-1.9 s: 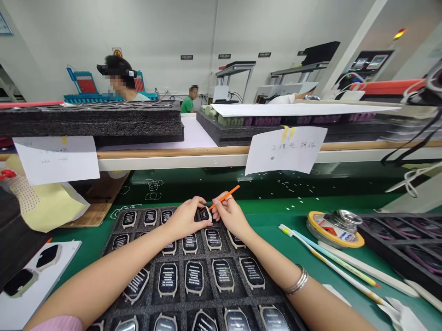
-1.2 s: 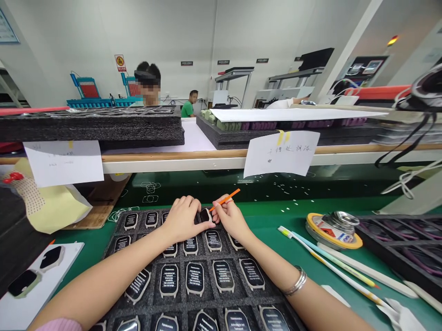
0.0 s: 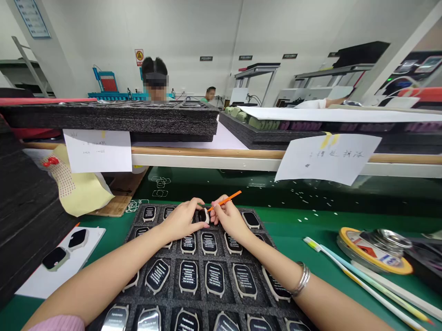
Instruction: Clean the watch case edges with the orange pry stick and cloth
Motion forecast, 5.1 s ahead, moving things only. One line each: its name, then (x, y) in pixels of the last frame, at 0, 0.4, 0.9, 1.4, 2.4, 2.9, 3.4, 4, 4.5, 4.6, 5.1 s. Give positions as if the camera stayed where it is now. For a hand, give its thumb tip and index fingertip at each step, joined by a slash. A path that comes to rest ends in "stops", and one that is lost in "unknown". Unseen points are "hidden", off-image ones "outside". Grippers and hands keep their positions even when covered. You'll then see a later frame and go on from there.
orange pry stick: (225, 200) (224, 197) (205, 200) (204, 201) (183, 199) (185, 197) (166, 198) (163, 201) (163, 215) (160, 218) (157, 223)
silver smartwatch case: (168, 212) hidden hidden hidden (159, 216) (170, 213) stops
silver smartwatch case: (149, 213) (149, 213) (149, 213) (149, 213) hidden hidden (142, 219) (142, 218) (148, 213) stops
silver smartwatch case: (142, 233) (142, 233) (142, 233) (142, 233) (142, 233) (142, 233) (142, 233) (142, 233) (132, 245) stops
left hand: (208, 226)/(204, 206) (194, 223)/(192, 215) (188, 224)/(188, 214) (188, 225)/(185, 209) (166, 224)/(163, 209) (158, 216)/(156, 213) (147, 223)/(149, 216) (148, 223)/(146, 214) (141, 253)/(143, 241) (136, 253)/(141, 242) (137, 249)/(135, 233)
right hand: (209, 200)/(208, 204) (208, 196)/(207, 199) (189, 200)/(187, 202) (189, 202)/(188, 205) (168, 200)/(167, 201) (169, 197)/(168, 199) (151, 199)/(151, 200) (150, 203)/(152, 206) (144, 218)/(153, 221) (142, 219)/(153, 223) (139, 226)/(149, 229)

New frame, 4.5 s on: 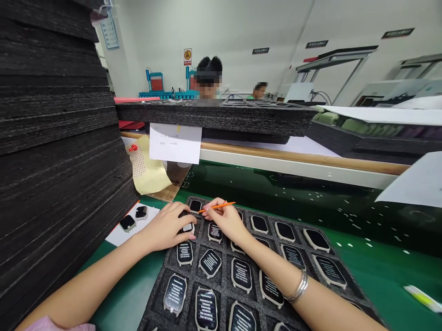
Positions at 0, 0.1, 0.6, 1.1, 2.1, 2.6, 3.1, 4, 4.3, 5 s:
orange pry stick: (218, 207) (215, 209) (213, 213) (213, 212) (243, 216) (245, 217) (246, 218) (251, 223) (256, 219) (282, 225)
left hand: (195, 235)/(196, 226) (191, 234)/(194, 226) (190, 231)/(189, 216) (190, 230)/(187, 219) (213, 235)/(215, 224) unknown
right hand: (201, 205)/(206, 210) (200, 206)/(206, 212) (197, 211)/(203, 216) (197, 213)/(202, 217) (231, 215)/(233, 217) (235, 216)/(238, 219) (233, 218)/(238, 221) (235, 221)/(240, 226) (242, 216)/(245, 220) (263, 221)/(265, 225)

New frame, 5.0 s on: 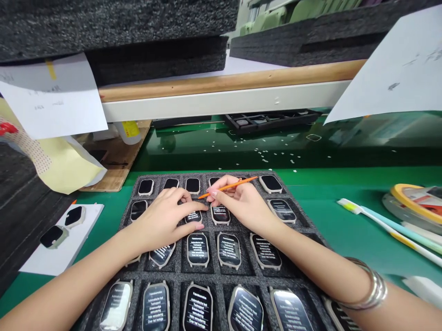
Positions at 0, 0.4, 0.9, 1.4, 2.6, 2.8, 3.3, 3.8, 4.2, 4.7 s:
orange pry stick: (228, 188) (228, 193) (226, 196) (269, 188) (271, 194) (307, 189) (307, 187) (296, 189) (356, 187) (341, 185)
left hand: (200, 226)/(204, 211) (200, 227)/(198, 214) (198, 229)/(192, 200) (233, 229)/(231, 212) (231, 234)/(225, 204) (244, 230)/(245, 194) (260, 223)/(262, 211) (257, 223)/(256, 196) (281, 224)/(275, 202) (296, 226)/(296, 211)
right hand: (206, 190)/(213, 193) (207, 197)/(214, 200) (205, 200)/(209, 203) (250, 182)/(243, 186) (248, 192)/(249, 199) (287, 185)/(277, 190) (290, 182)/(279, 189) (276, 186)/(273, 193) (325, 178)/(304, 183) (320, 181)/(309, 188)

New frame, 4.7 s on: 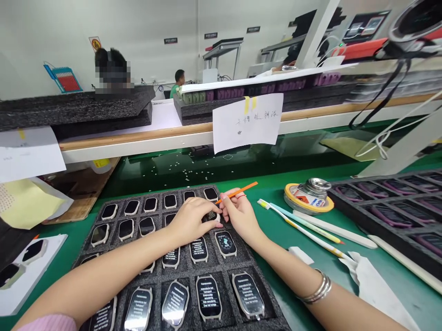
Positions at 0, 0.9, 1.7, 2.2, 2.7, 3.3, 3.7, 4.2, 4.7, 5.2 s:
orange pry stick: (235, 193) hidden (256, 222) (254, 221) (257, 214) (218, 221) (216, 224) (220, 225) (188, 231) (188, 234)
silver smartwatch case: (225, 243) (225, 243) (222, 249) (223, 243) (232, 250) stops
silver smartwatch case: (198, 249) (198, 249) hidden hidden (198, 255) (197, 251) (198, 250) (206, 253) stops
silver smartwatch case: (171, 257) (171, 257) hidden hidden hidden hidden hidden (168, 260) (164, 262) (165, 256)
left hand: (221, 226)/(221, 215) (224, 225)/(219, 207) (233, 260)/(231, 244) (231, 262)/(228, 231) (205, 266)/(206, 249) (201, 268)/(197, 239) (201, 269)/(198, 236) (176, 279)/(178, 256) (170, 274)/(173, 259) (172, 277)/(166, 243)

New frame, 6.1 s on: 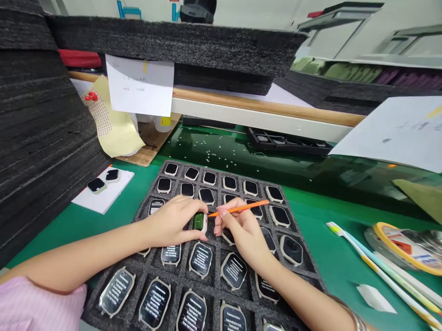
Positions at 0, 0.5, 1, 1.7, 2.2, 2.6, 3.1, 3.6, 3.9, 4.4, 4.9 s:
orange pry stick: (239, 209) (236, 212) (224, 201) (204, 203) (205, 199) (174, 192) (174, 195) (176, 213) (174, 222) (169, 230) (169, 234)
silver smartwatch case: (156, 207) (156, 207) hidden hidden (154, 213) (146, 213) (148, 210) stops
silver smartwatch case: (143, 242) (143, 242) (143, 242) (143, 242) (143, 242) (143, 242) (143, 242) (140, 248) (135, 242) (130, 244) (131, 242)
left hand: (208, 240)/(206, 217) (208, 237)/(199, 214) (182, 231)/(184, 220) (179, 235)/(178, 207) (165, 221)/(163, 211) (153, 224)/(153, 215) (154, 223)/(152, 202) (152, 267)/(153, 246) (141, 265)/(147, 246) (135, 267)/(140, 243) (140, 263)/(139, 228)
right hand: (216, 206)/(219, 212) (214, 210)/(218, 216) (201, 201)/(206, 205) (184, 205)/(189, 208) (183, 199)/(187, 201) (156, 191)/(165, 195) (154, 197)/(163, 200) (157, 214)/(156, 216) (155, 223)/(154, 227) (151, 233)/(153, 236) (150, 235)/(151, 240)

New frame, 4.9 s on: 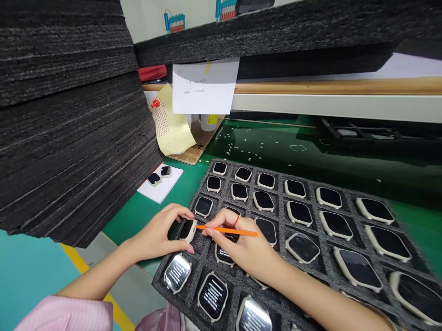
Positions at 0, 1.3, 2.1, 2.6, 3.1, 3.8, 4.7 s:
orange pry stick: (227, 231) (271, 248) (272, 250) (345, 260) (337, 284) outside outside
silver smartwatch case: (186, 231) hidden hidden (195, 227) stops
silver smartwatch case: (224, 253) (216, 250) (215, 248) hidden hidden hidden hidden
silver smartwatch case: (307, 294) (307, 294) (307, 294) (307, 294) (307, 294) (311, 293) (298, 282)
left hand: (196, 251)/(194, 220) (229, 279)/(225, 243) (227, 273)/(225, 240) (286, 313)/(273, 273) (272, 303)/(270, 276) outside/(326, 309) (319, 322)/(321, 279)
right hand: (208, 228)/(208, 232) (244, 243)/(244, 251) (249, 251)/(250, 256) (309, 251)/(306, 251) (298, 269)/(300, 280) (417, 286)/(389, 273) (372, 304)/(374, 314)

